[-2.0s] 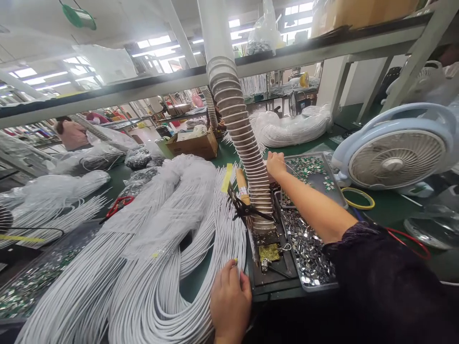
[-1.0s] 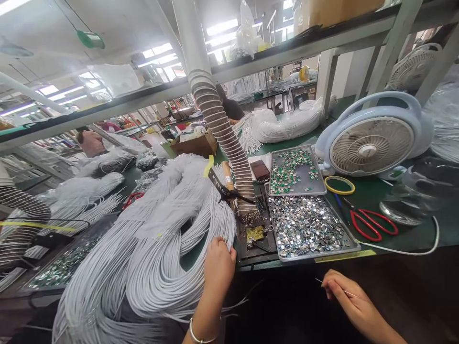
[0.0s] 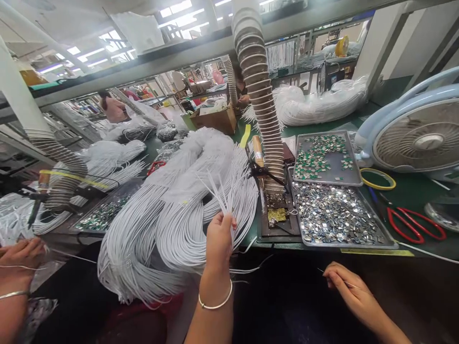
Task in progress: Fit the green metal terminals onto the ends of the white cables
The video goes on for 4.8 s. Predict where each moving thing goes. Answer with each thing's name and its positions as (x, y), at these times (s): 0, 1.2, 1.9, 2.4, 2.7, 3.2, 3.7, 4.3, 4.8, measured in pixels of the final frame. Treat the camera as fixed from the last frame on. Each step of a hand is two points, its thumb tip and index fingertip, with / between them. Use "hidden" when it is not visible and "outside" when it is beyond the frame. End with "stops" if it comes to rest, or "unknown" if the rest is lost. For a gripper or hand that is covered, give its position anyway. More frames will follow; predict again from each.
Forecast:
thin solder wire: (328, 274) (316, 277) (321, 275) (331, 273) (348, 264) (344, 232) (344, 231) (318, 239) (293, 244)
small bunch of white cables: (224, 205) (246, 218) (245, 214) stops
single white cable: hidden hidden hidden hidden hidden (275, 252) (267, 238) stops
small metal terminal: hidden hidden hidden hidden hidden hidden hidden (295, 231) (275, 239)
left hand: (231, 214)/(231, 218) (258, 232)/(255, 224) (255, 225)/(246, 220) (255, 226)/(257, 231) (249, 234)/(252, 236) (274, 256)/(278, 254) (268, 240)/(267, 251) (270, 236)/(270, 240) (275, 240)/(271, 243)
right hand: (329, 272)/(326, 284) (314, 276)/(314, 289) (312, 272)/(310, 281) (322, 270)/(316, 273) (332, 255)/(323, 250) (318, 217)/(319, 216) (321, 217)/(321, 216) (301, 229)/(296, 229) (275, 238)/(276, 245)

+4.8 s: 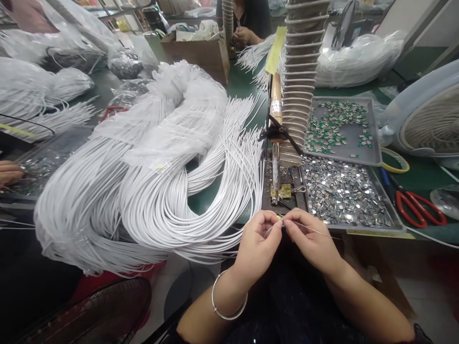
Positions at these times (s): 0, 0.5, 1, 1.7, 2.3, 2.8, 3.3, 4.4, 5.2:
thin solder wire: (307, 227) (310, 236) (312, 232) (311, 226) (305, 222) (303, 219) (303, 220) (303, 220) (305, 217)
single white cable: (277, 221) (278, 223) (280, 223) (275, 215) (274, 204) (273, 200) (272, 199) (272, 199) (273, 205)
small metal terminal: (283, 221) (283, 226) (287, 222) (285, 214) (282, 203) (282, 200) (281, 199) (280, 198) (281, 206)
left hand: (284, 222)/(278, 225) (285, 221)/(280, 227) (286, 226)/(279, 232) (277, 215)/(273, 223) (276, 204)/(272, 211) (275, 201)/(271, 208) (275, 200)/(270, 207) (274, 200)/(270, 208) (277, 208)/(274, 216)
right hand: (285, 220)/(282, 227) (285, 222)/(286, 234) (292, 221)/(286, 224) (304, 226)/(307, 209) (294, 218)/(285, 215) (293, 215)/(284, 211) (291, 213)/(283, 210) (289, 212)/(279, 207) (294, 214)/(288, 212)

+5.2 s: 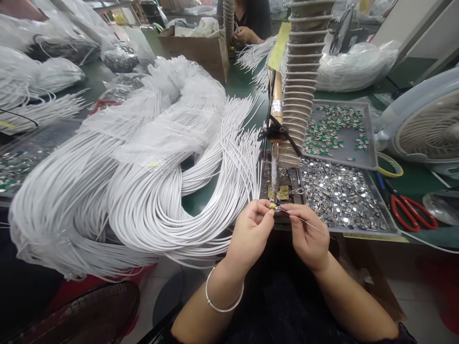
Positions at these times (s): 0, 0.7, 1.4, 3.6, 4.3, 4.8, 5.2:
thin solder wire: (303, 220) (301, 221) (301, 221) hidden hidden (300, 286) (303, 288)
small bunch of white cables: (251, 180) (251, 180) (251, 180) (255, 255) (237, 238) (265, 242) (272, 247)
left hand: (275, 211)/(271, 218) (273, 207)/(271, 213) (271, 205)/(269, 212) (243, 309)/(258, 286) (241, 229)/(248, 228) (268, 243)/(280, 245) (278, 251)/(282, 247)
right hand: (292, 217)/(286, 215) (290, 216)/(283, 215) (288, 214)/(281, 213) (254, 239)/(243, 240) (268, 252)/(258, 248) (267, 255)/(255, 244) (265, 259)/(252, 250)

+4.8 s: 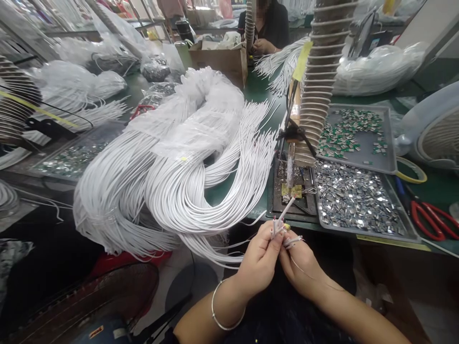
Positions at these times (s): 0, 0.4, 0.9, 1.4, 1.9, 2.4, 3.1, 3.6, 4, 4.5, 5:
thin solder wire: (310, 275) (313, 278) (336, 249) (346, 232) (340, 231) (351, 214) (332, 226) (322, 223) (320, 227) (319, 223) (318, 223)
small bunch of white cables: (278, 230) (284, 235) (288, 235) (269, 224) (276, 219) (266, 208) (269, 205) (270, 204) (271, 204) (272, 208) (271, 209)
small metal terminal: hidden hidden hidden hidden hidden hidden (304, 210) (297, 210) stops
left hand: (281, 233)/(292, 237) (289, 241)/(294, 239) (294, 246)/(292, 260) (283, 225)/(288, 236) (287, 222)/(291, 229) (280, 209)/(283, 217) (287, 205)/(284, 211) (287, 208)/(285, 212) (288, 209)/(286, 213) (293, 212)/(287, 218) (290, 212)/(285, 220)
right hand: (278, 245)/(268, 234) (277, 249)/(265, 240) (318, 242)/(309, 235) (326, 220)/(318, 225) (322, 218)/(314, 214) (331, 197)/(325, 197) (308, 212)/(303, 213) (302, 212)/(296, 211) (299, 215)/(293, 214) (301, 215)/(295, 213) (303, 215)/(294, 209)

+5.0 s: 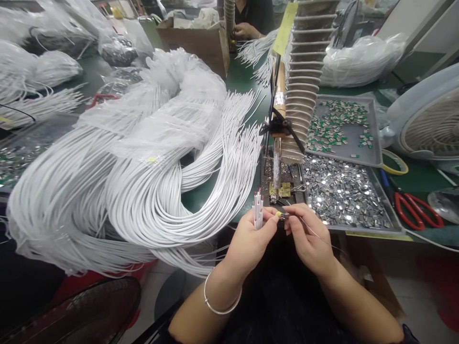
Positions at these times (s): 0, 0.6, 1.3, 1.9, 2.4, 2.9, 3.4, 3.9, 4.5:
thin solder wire: (308, 226) (309, 226) (309, 221) (306, 217) (303, 217) (304, 220) (304, 217) (301, 220) (301, 220)
small bunch of white cables: (258, 213) (256, 205) (254, 200) (251, 195) (250, 193) (253, 199) stops
small metal terminal: (284, 215) (281, 207) (282, 201) (280, 198) (280, 196) (280, 200) stops
left hand: (279, 216)/(274, 225) (277, 207)/(271, 217) (276, 203)/(272, 212) (274, 199)/(269, 208) (273, 198)/(268, 204) (274, 202)/(269, 211) stops

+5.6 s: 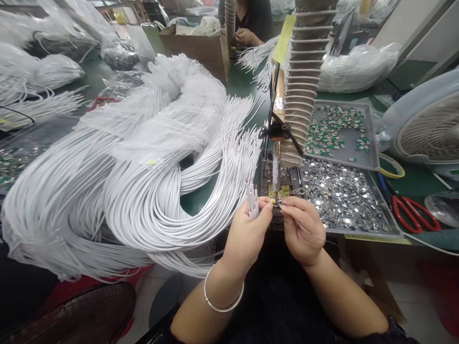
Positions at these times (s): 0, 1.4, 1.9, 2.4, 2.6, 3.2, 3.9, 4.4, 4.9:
thin solder wire: (298, 224) (337, 254) (336, 198) (341, 218) (326, 227) (317, 233) (308, 240) (308, 251) (309, 236)
small bunch of white cables: (252, 204) (235, 222) (253, 226) (250, 223) (250, 222) (253, 221) (259, 225) stops
small metal terminal: (279, 203) (282, 222) (291, 219) (295, 219) (293, 219) hidden hidden hidden hidden
small metal terminal: hidden hidden hidden (309, 210) (300, 217) (290, 226) (280, 230) (277, 228) (281, 227)
left hand: (273, 204)/(268, 213) (251, 215)/(251, 224) (264, 235)/(265, 223) (265, 224)/(263, 221) (268, 222)/(261, 222) (271, 220)/(271, 228) (278, 228)/(274, 233) (274, 225)/(272, 229) (277, 229)/(274, 234)
right hand: (286, 213)/(279, 209) (319, 242)/(310, 233) (318, 194)/(315, 196) (314, 209)/(309, 207) (306, 218)/(298, 216) (294, 223)/(287, 227) (282, 225)/(279, 231) (284, 232)/(277, 231) (287, 225)/(277, 224)

